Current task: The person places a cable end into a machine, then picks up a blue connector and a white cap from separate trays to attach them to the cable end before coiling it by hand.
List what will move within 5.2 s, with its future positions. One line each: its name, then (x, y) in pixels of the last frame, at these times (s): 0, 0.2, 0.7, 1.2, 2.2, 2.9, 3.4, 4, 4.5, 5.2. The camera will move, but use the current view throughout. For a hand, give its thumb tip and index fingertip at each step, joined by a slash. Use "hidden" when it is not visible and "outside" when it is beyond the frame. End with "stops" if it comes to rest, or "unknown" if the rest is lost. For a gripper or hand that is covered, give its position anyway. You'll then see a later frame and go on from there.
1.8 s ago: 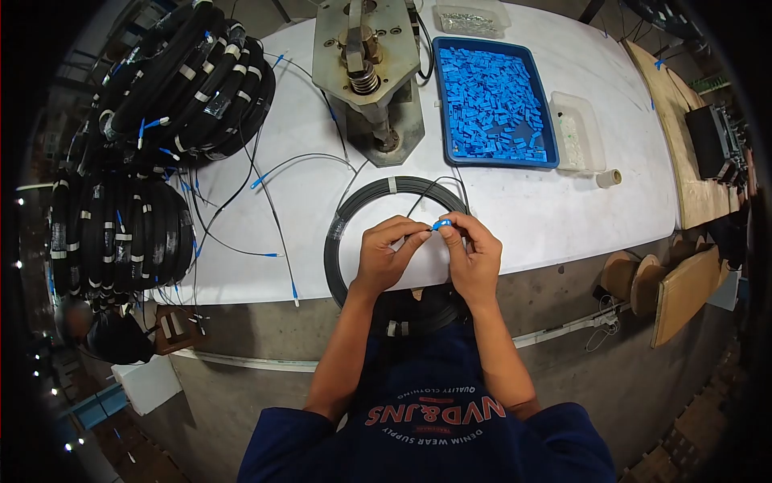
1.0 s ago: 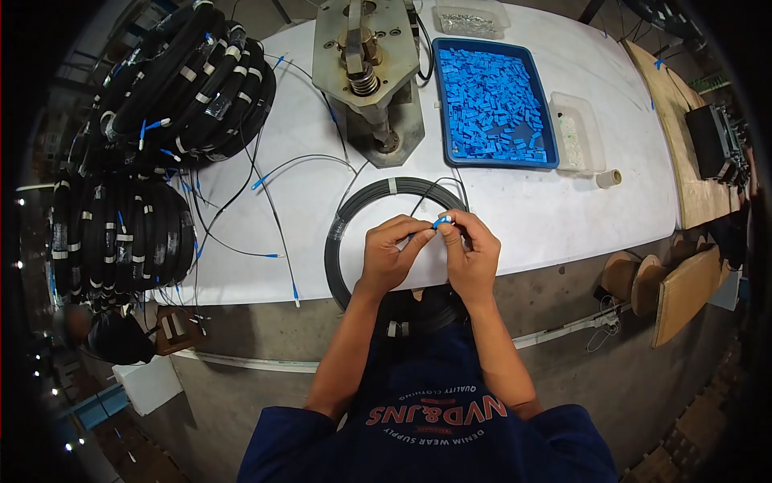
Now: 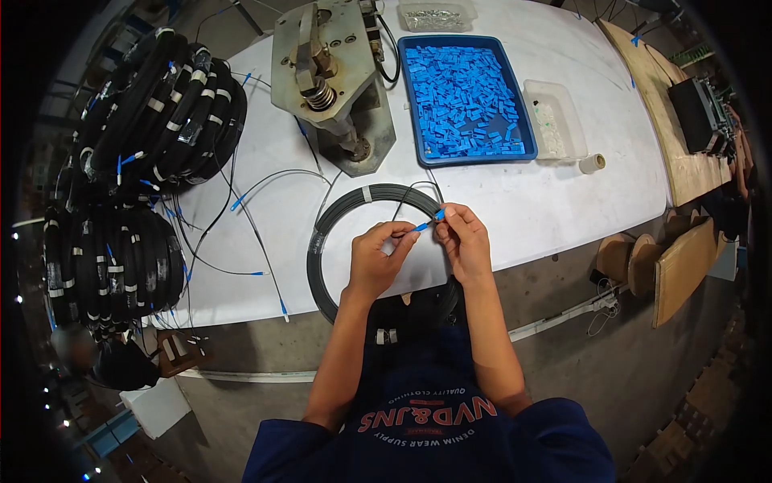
blue connector housing: (439, 215) (437, 217) (438, 218) (432, 220) (433, 220) (433, 219) (431, 223) (432, 224) (430, 224) (421, 212)
left hand: (416, 238)/(411, 228) (418, 234)/(413, 227) (424, 227)/(420, 221) (416, 226)/(412, 219) (422, 230)/(421, 220) (426, 228)/(422, 217) (415, 229)/(415, 220) (418, 229)/(417, 220) (419, 230)/(418, 220) (399, 217)/(392, 210)
right hand: (449, 210)/(441, 207) (447, 212)/(439, 209) (449, 214)/(443, 213) (442, 217)/(438, 214) (444, 215)/(439, 213) (442, 215)/(438, 207) (433, 226)/(429, 218) (431, 227)/(429, 218) (430, 227)/(427, 219) (425, 216)/(428, 206)

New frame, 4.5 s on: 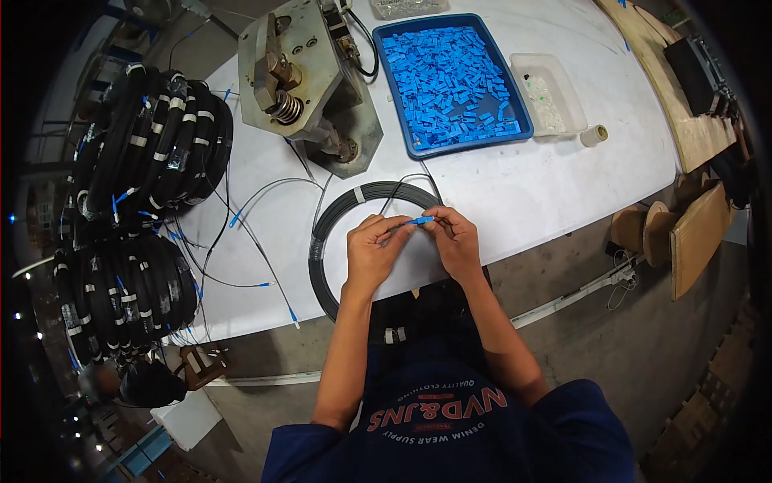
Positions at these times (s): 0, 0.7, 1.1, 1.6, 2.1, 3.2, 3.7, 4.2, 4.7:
coiled black cable with white tape: (386, 261) (386, 266) (387, 273) (418, 256) (454, 245) (508, 209) (509, 205) (513, 198) (507, 201)
blue connector housing: (425, 220) (415, 208) (414, 213) (441, 201) (485, 191) (534, 161) (526, 164) (521, 158) (519, 159)
left hand: (413, 228)/(410, 218) (393, 215)/(386, 209) (394, 221)/(386, 214) (421, 212)/(413, 203) (454, 208)/(445, 198) (523, 166)/(527, 142) (515, 168)/(527, 148) (519, 163)/(521, 149) (515, 164)/(518, 152)
right hand: (425, 222)/(422, 214) (419, 212)/(421, 201) (421, 217)/(421, 205) (451, 201)/(452, 193) (491, 189)/(490, 182) (532, 168)/(537, 158) (523, 171)/(532, 161) (538, 166)/(544, 152) (562, 114)/(561, 111)

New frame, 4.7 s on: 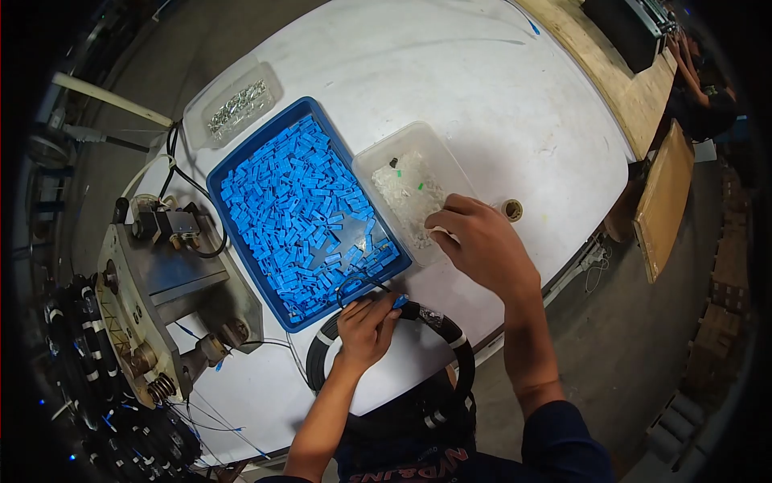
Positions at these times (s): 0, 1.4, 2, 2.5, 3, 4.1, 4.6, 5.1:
coiled black cable with white tape: (391, 367) (379, 385) (338, 420) (335, 430) stops
blue connector housing: (399, 302) (387, 331) (343, 389) (338, 419) (331, 424) (323, 416) stops
small white cap: hidden (416, 308) (359, 379) (339, 423) (331, 431) (325, 412) stops
left hand: (397, 308)/(396, 294) (385, 341)/(384, 326) (339, 401)/(339, 385) (333, 428)/(335, 417) (325, 432)/(329, 423) (318, 426)/(330, 412) (321, 423)/(333, 406) (318, 420)/(327, 403)
right hand: (439, 234)/(438, 227) (423, 310)/(425, 306) (368, 381)/(359, 372) (343, 425)/(337, 414) (337, 434)/(329, 425) (330, 426)/(325, 405) stops

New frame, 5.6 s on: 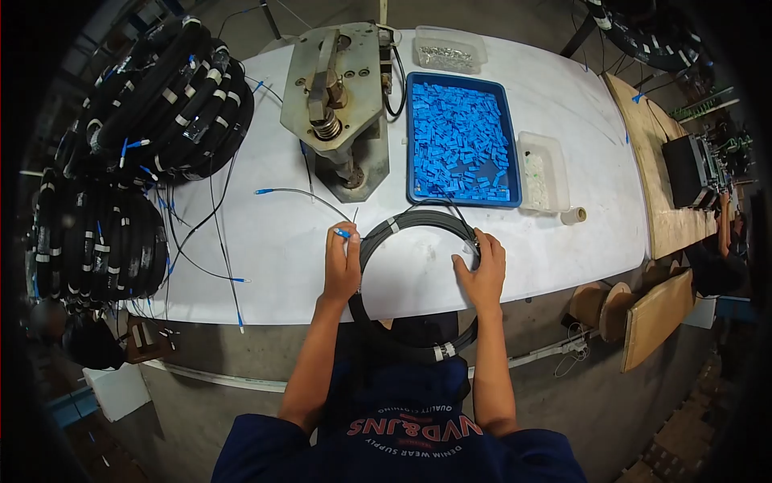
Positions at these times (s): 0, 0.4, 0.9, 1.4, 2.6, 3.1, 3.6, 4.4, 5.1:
coiled black cable with white tape: (417, 285) (417, 287) (401, 287) (342, 233) (360, 236) (321, 223) (321, 200) (333, 191) (343, 187)
blue connector housing: (343, 233) (344, 236) (311, 258) (240, 303) (313, 322) (277, 217) (485, 283) (271, 229) (279, 217)
small white cap: (335, 231) (336, 233) (303, 262) (235, 311) (309, 332) hidden hidden (264, 239) (272, 226)
left hand: (357, 238)/(359, 234) (370, 258)/(351, 235) (352, 268)/(323, 248) (284, 237)/(264, 200) (312, 236)/(306, 230) (279, 186)/(261, 192) (234, 157)/(259, 185) (231, 190)/(267, 195) (243, 225)/(282, 224)
right hand: (458, 258)/(479, 229) (466, 246)/(474, 227) (459, 242)/(465, 222) (429, 209)/(445, 178) (413, 192)/(435, 157) (453, 149)/(415, 159) (480, 124)/(430, 129) (421, 160)/(427, 147) (410, 200)/(419, 189)

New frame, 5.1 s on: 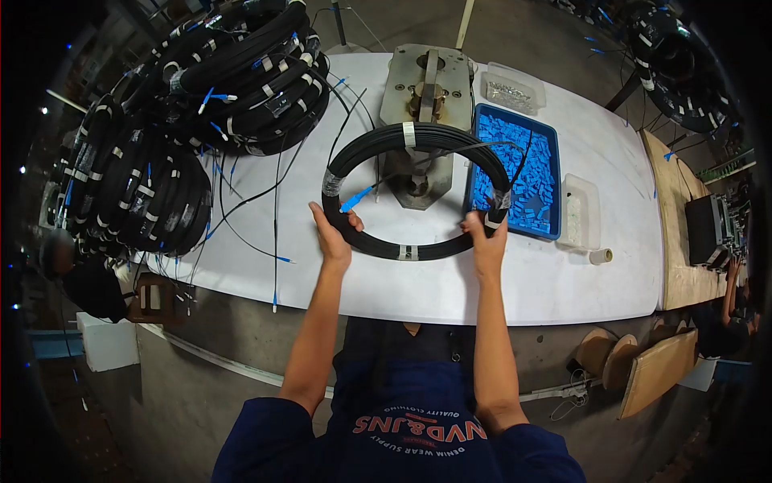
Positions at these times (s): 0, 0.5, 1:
blue connector housing: (350, 204) (367, 254) (354, 231)
small white cap: (341, 211) (359, 264) (346, 240)
left hand: (311, 204)/(348, 213) (403, 259)/(336, 230) (402, 255)/(340, 229)
right hand: (473, 214)/(480, 207) (422, 254)/(489, 231) (415, 257)/(489, 229)

